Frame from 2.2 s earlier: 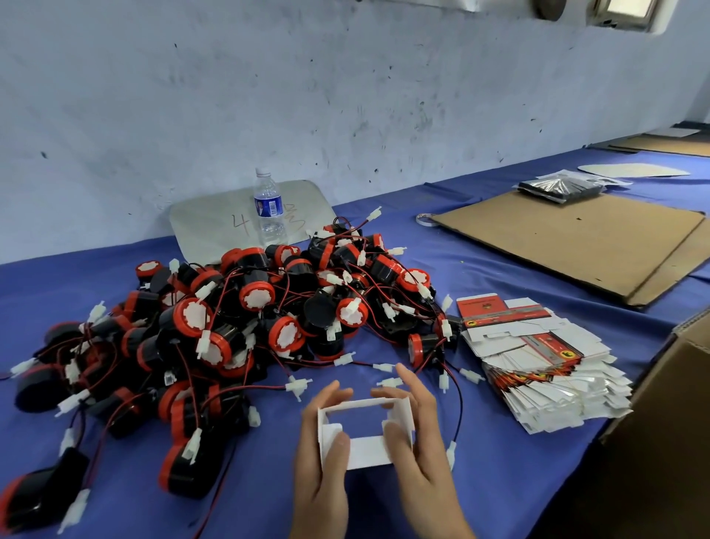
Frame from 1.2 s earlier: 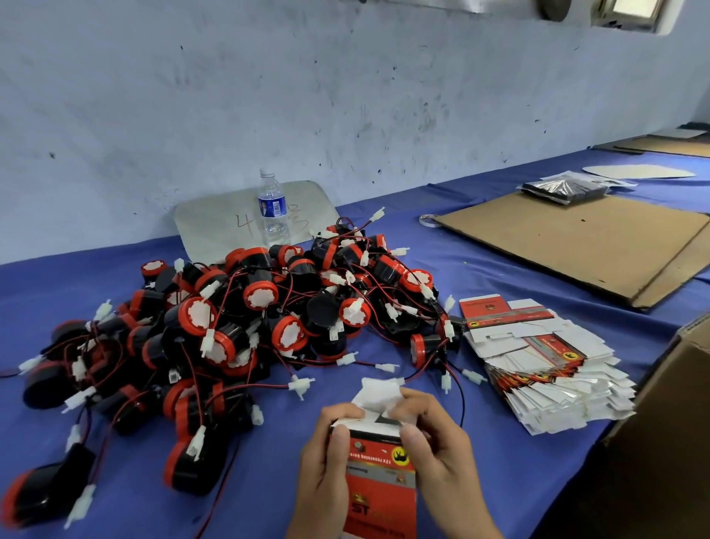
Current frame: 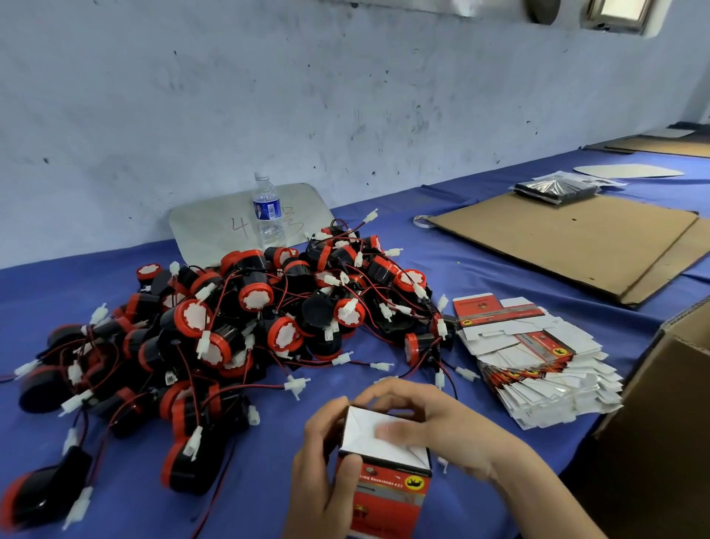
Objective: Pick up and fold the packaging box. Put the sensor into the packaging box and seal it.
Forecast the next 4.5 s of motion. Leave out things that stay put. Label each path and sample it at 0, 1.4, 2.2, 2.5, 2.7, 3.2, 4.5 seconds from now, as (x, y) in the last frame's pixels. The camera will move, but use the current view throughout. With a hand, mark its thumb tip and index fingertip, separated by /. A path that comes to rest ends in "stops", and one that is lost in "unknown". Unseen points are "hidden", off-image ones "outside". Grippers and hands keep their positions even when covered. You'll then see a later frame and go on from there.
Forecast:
red and white packaging box: (384, 467) (357, 405) (354, 424) (357, 426) (356, 425) (355, 425) (360, 415)
red and black wired sensor: (420, 349) (419, 323) (348, 413) (351, 411) (350, 411) (349, 410) (350, 419)
left hand: (357, 439)/(349, 394) (347, 464)/(345, 407) (380, 453)/(320, 372) (390, 448)/(325, 370) (384, 446)/(323, 373) (387, 445)/(323, 371) (371, 428)/(326, 376)
right hand: (373, 421)/(357, 404) (422, 326)/(436, 320) (358, 396)/(351, 396) (360, 387)/(355, 374) (336, 414)/(349, 379) (359, 390)/(350, 371) (404, 384)/(396, 389)

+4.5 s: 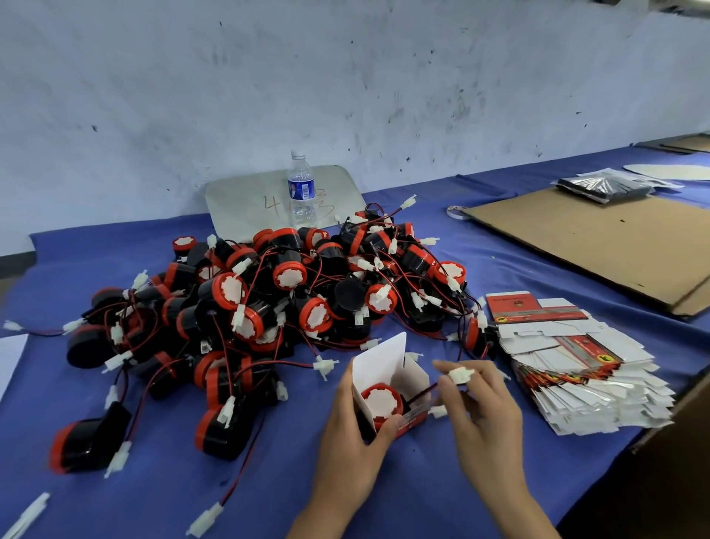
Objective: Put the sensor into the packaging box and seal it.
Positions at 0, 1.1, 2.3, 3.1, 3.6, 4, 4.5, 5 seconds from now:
left hand: (399, 416)/(358, 360) (408, 414)/(354, 350) (379, 452)/(391, 409) (425, 455)/(413, 423) (406, 441)/(412, 427) (361, 410)/(368, 399) (369, 402)/(374, 394) (364, 411)/(380, 411)
right hand: (440, 376)/(431, 380) (420, 420)/(403, 377) (393, 451)/(395, 422) (397, 348)/(380, 331) (390, 388)/(371, 371) (388, 409)/(367, 385) (389, 401)/(377, 390) (398, 419)/(378, 396)

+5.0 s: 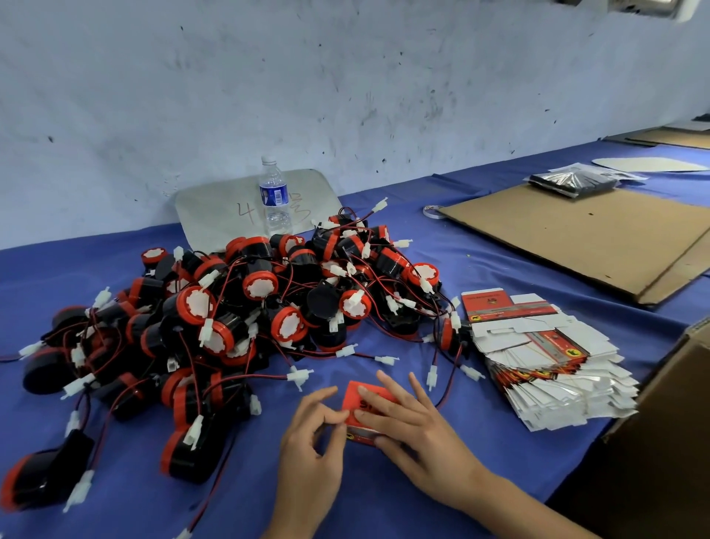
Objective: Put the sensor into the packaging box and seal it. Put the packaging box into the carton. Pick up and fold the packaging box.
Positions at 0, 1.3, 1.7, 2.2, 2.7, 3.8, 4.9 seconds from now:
red and white packaging box: (369, 413) outside hidden hidden hidden hidden hidden
red and white packaging box: (508, 312) (508, 312) (508, 312) (500, 320) (484, 273) (365, 409) (342, 398)
left hand: (339, 420)/(353, 421) (340, 419)/(328, 377) (346, 424)/(339, 381) (348, 424)/(344, 386) (342, 415)/(324, 375) (347, 418)/(348, 396) (366, 433)/(318, 373)
right hand: (372, 427)/(351, 405) outside (522, 324)/(529, 308) (476, 337)/(494, 331) (547, 252)/(533, 261) (350, 399)/(378, 354) (330, 437)/(328, 395)

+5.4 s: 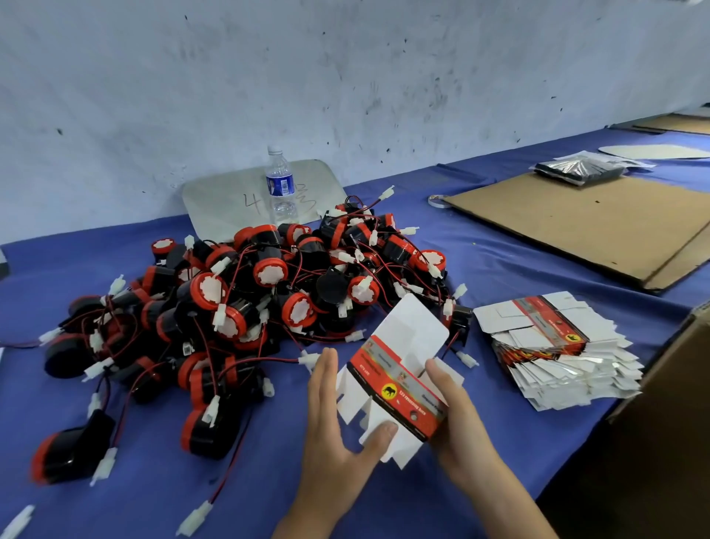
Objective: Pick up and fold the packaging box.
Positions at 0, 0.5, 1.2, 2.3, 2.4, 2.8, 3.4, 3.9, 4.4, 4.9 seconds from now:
red and white packaging box: (397, 387) (397, 405) (343, 402) hidden hidden (361, 432) (362, 439) (379, 452) (374, 445) (358, 424)
left hand: (396, 420)/(336, 346) (371, 419)/(318, 342) (322, 395)/(304, 344) unknown
right hand: (417, 366)/(395, 362) (420, 352)/(375, 382) (381, 392)/(362, 344) unknown

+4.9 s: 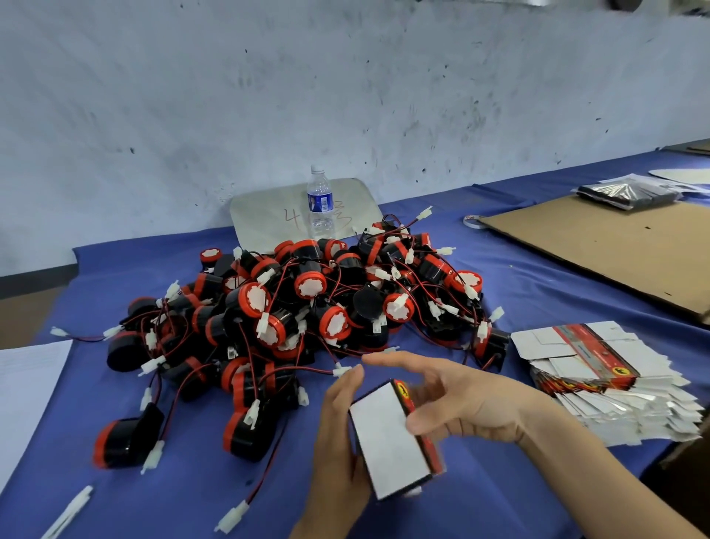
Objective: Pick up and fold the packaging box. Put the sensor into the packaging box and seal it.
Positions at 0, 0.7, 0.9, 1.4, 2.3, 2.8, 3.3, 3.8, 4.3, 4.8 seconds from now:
red and white packaging box: (395, 439) (386, 395) (387, 397) (387, 395) (390, 397) (389, 386) (389, 389) (374, 386) (383, 385) (389, 389)
red and black wired sensor: (368, 302) (368, 302) (368, 302) (407, 226) (396, 345) (362, 408) (388, 384) (384, 384) (380, 397) (381, 396)
left hand: (385, 417)/(361, 366) (390, 427)/(354, 372) (387, 426)/(355, 378) (389, 422)/(356, 379) (397, 420)/(331, 357) (366, 410)/(335, 378) (384, 405)/(338, 356) (403, 414)/(337, 353) (390, 422)/(401, 389) (389, 411)/(394, 398)
right hand: (402, 434)/(362, 365) (384, 367)/(350, 337) (385, 293)/(358, 271) (398, 236)/(403, 232) (411, 376)/(406, 320) (395, 411)/(391, 358) (368, 411)/(383, 367) (374, 399)/(381, 355) (387, 409)/(383, 390) (439, 359)/(433, 352)

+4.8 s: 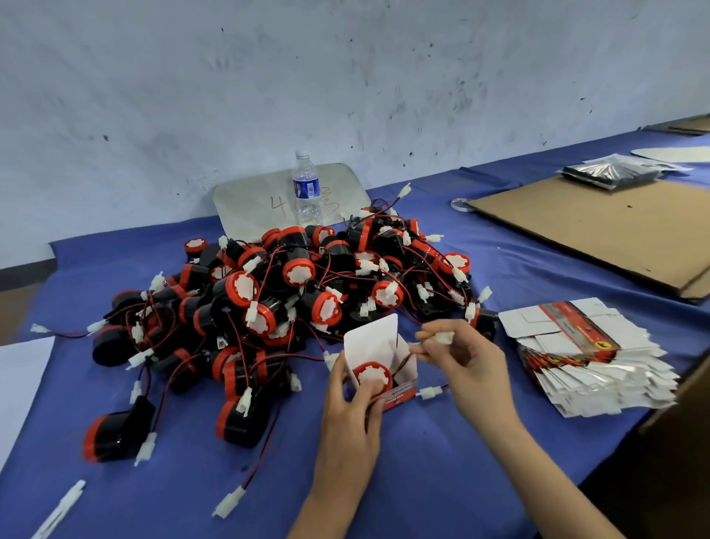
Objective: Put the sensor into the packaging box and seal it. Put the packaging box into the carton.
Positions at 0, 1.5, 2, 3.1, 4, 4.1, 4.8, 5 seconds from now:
red and white packaging box: (380, 371) (377, 371) (381, 378) (367, 388) (370, 392) (370, 392) (374, 391) (378, 392)
left hand: (381, 393)/(386, 380) (376, 406)/(379, 370) (393, 412)/(387, 381) (390, 414)/(359, 374) (345, 393)/(353, 380) (345, 392)/(353, 379) (364, 416)/(366, 365) (381, 413)/(361, 361)
right hand: (429, 340)/(422, 333) (378, 388)/(387, 364) (398, 381)/(401, 396) (362, 385)/(350, 361) (377, 399)/(354, 366) (376, 399)/(353, 366) (377, 400)/(357, 365) (377, 390)/(372, 368)

